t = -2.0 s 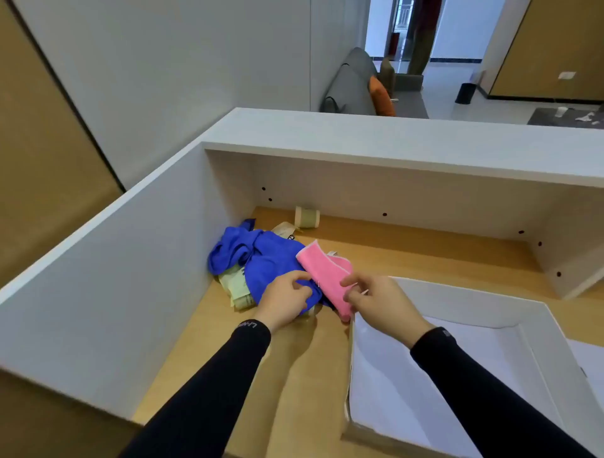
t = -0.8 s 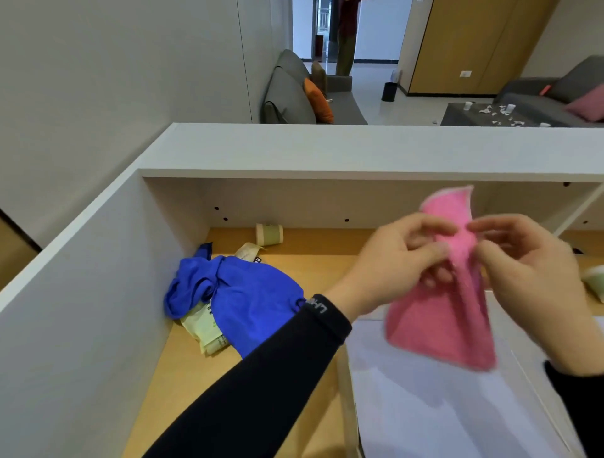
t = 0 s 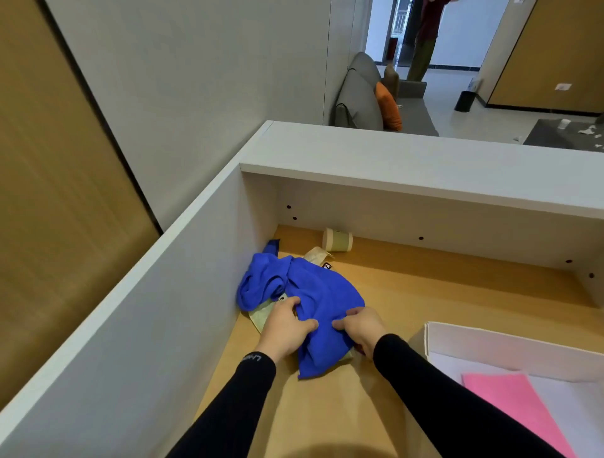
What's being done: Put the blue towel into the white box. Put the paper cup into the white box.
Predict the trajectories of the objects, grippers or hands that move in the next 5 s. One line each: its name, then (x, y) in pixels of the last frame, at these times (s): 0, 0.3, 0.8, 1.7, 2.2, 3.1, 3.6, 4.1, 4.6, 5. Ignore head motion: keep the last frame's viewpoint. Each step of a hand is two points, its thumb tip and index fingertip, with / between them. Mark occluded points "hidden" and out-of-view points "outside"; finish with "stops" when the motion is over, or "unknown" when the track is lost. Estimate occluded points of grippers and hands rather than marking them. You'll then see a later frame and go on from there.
blue towel: (307, 300) (307, 285) outside (536, 387) outside outside stops
green and white paper cup: hidden (348, 367) (348, 367) (348, 367) (345, 367) (339, 367) (453, 289) outside stops
light green packaging bag: (262, 314) (262, 314) (262, 314) (262, 314) (262, 314) (262, 314) (262, 314) (262, 314) (312, 307) (314, 308)
left hand: (315, 322)/(297, 297) (350, 280)/(355, 270) outside (438, 328)/(433, 333) outside (325, 336)/(330, 348) (422, 254)/(437, 262) (501, 330)/(502, 342) (278, 308)/(259, 300) (289, 320)/(281, 327)
right hand: (329, 322)/(345, 312) (356, 276)/(347, 263) outside (444, 335)/(434, 342) outside (344, 342)/(341, 355) (463, 254)/(447, 252) (579, 367)/(563, 370) (347, 290)/(353, 274) (343, 286)/(345, 296)

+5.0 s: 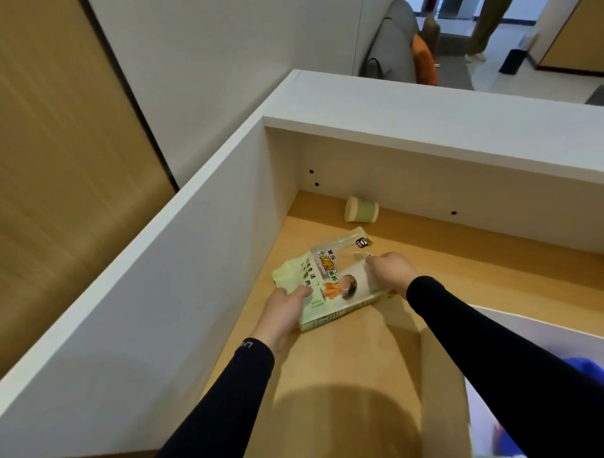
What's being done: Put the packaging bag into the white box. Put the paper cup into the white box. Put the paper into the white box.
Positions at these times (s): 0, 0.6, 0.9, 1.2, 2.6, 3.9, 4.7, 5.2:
light green packaging bag: (332, 279) (486, 249) outside (597, 430) stops
green and white paper cup: (361, 211) (361, 211) (361, 211) (361, 211) (366, 211) (525, 431) stops
left hand: (309, 290)/(299, 296) (408, 219)/(411, 217) (554, 324)/(545, 328) (514, 316)/(515, 331) (358, 202)/(357, 199) outside outside outside
right hand: (367, 259)/(368, 269) (572, 245)/(566, 255) outside outside (397, 192)/(385, 199) outside outside outside

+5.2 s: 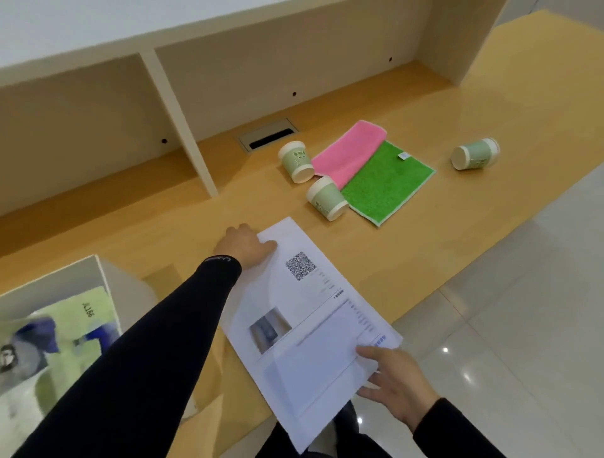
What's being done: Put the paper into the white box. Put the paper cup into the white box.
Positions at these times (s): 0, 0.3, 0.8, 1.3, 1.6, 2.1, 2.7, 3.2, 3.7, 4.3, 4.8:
printed paper sheets: (302, 330) (317, 330) (210, 237) (55, 358) (86, 348) outside (40, 379) outside outside outside outside
green and white paper cup: (327, 198) (327, 198) (327, 198) (327, 198) (327, 198) (327, 198) (327, 198) (327, 198) (322, 197) (153, 195) (94, 253)
left hand: (273, 240)/(248, 231) (265, 281)/(254, 282) outside outside outside (10, 289)/(10, 270) outside (272, 191)/(258, 176) (344, 209)/(318, 179) (94, 224)/(74, 197) (27, 343)/(16, 312)
right hand: (356, 353)/(356, 340) (386, 327)/(380, 308) (293, 200)/(272, 177) (51, 367)/(25, 315) (28, 373)/(51, 292) (131, 279)/(148, 246) (100, 281)/(121, 253) (335, 185)/(342, 166) (327, 189)/(325, 181) (134, 187)/(151, 177) (56, 257)/(89, 221)

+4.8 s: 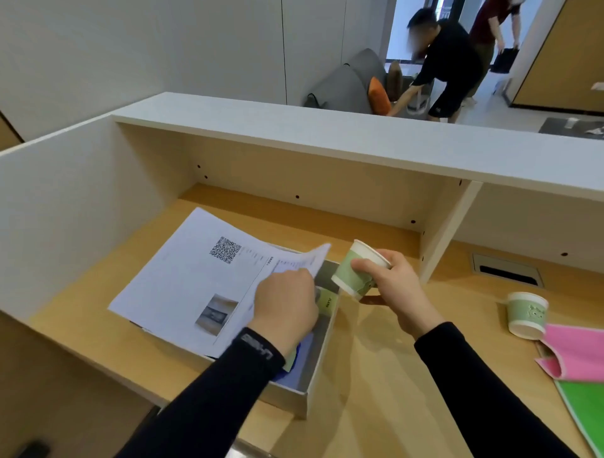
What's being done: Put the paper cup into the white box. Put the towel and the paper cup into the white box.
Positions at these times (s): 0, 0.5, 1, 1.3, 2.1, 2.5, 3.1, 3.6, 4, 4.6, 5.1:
printed paper sheets: (217, 288) (207, 270) (251, 279) (294, 239) (458, 418) (459, 412) stops
green and white paper cup: (360, 269) (307, 320) stops
green and white paper cup: (527, 314) (527, 314) (527, 314) (527, 314) (527, 314) (527, 314) (580, 329) (598, 317) (410, 257) (208, 295) (199, 305)
pink and green towels: (578, 378) (578, 378) (578, 378) (578, 378) (578, 378) (578, 378) outside outside (421, 249) (249, 278) (253, 282)
left hand: (303, 287)/(307, 268) (241, 245)/(252, 243) (167, 245)/(144, 236) (186, 202)/(176, 203) (387, 360)/(385, 365) (476, 335)/(455, 318) outside/(594, 325) outside (431, 262)/(395, 223) (214, 310)/(190, 284) (220, 293)/(208, 254)
right hand: (350, 260)/(368, 250) (295, 252)/(309, 249) (284, 264)/(269, 238) (335, 243)/(328, 213) (555, 426)/(554, 412) outside outside outside (433, 259)/(419, 243) (251, 313)/(256, 272) (299, 290)/(304, 266)

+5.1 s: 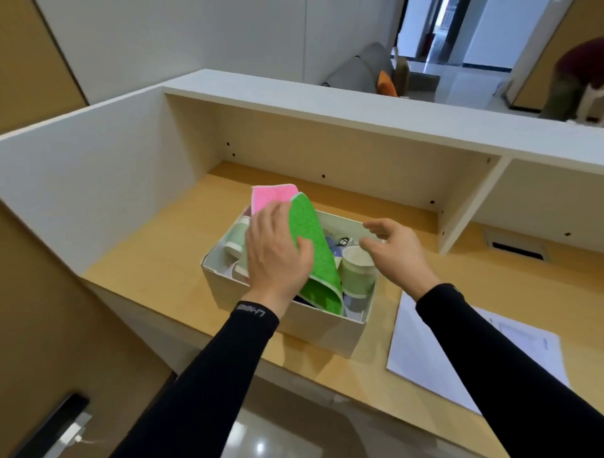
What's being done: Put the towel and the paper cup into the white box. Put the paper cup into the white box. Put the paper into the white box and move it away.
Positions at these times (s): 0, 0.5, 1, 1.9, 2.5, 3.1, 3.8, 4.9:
printed paper sheets: (477, 359) (477, 359) (477, 359) (477, 359) (477, 359) (477, 359) (481, 359) (530, 295)
green and white paper cup: (262, 255) (253, 264) stops
pink and green towels: (302, 241) (280, 232) stops
green and white paper cup: outside outside outside outside (367, 214) (350, 210) (353, 219) (353, 219)
left hand: (299, 235)/(286, 204) (520, 304)/(522, 306) outside outside (383, 228)/(352, 192) (352, 209)/(342, 197) (414, 316)/(396, 315) (460, 257)/(468, 253)
right hand: (363, 237)/(362, 220) (595, 329)/(585, 319) outside outside (376, 208)/(370, 200) (437, 229)/(433, 218) (571, 370)/(580, 372) (593, 293)/(581, 290)

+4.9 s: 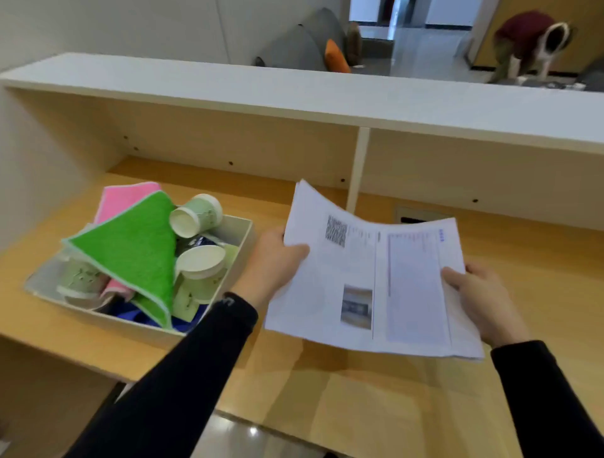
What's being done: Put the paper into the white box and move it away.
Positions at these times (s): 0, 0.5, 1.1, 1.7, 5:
printed paper sheets: (373, 281) (112, 208) (133, 256) (154, 261) (132, 448)
pink and green towels: (127, 244) (127, 244) (127, 244) (127, 244) (134, 399)
left hand: (303, 247)/(310, 242) (3, 162)/(8, 150) (70, 228)/(81, 222) (98, 227)/(87, 215) (84, 431)/(114, 424)
right hand: (444, 270)/(436, 267) (214, 183)/(230, 172) (196, 246)/(217, 231) (216, 256)/(228, 260) (170, 451)/(163, 452)

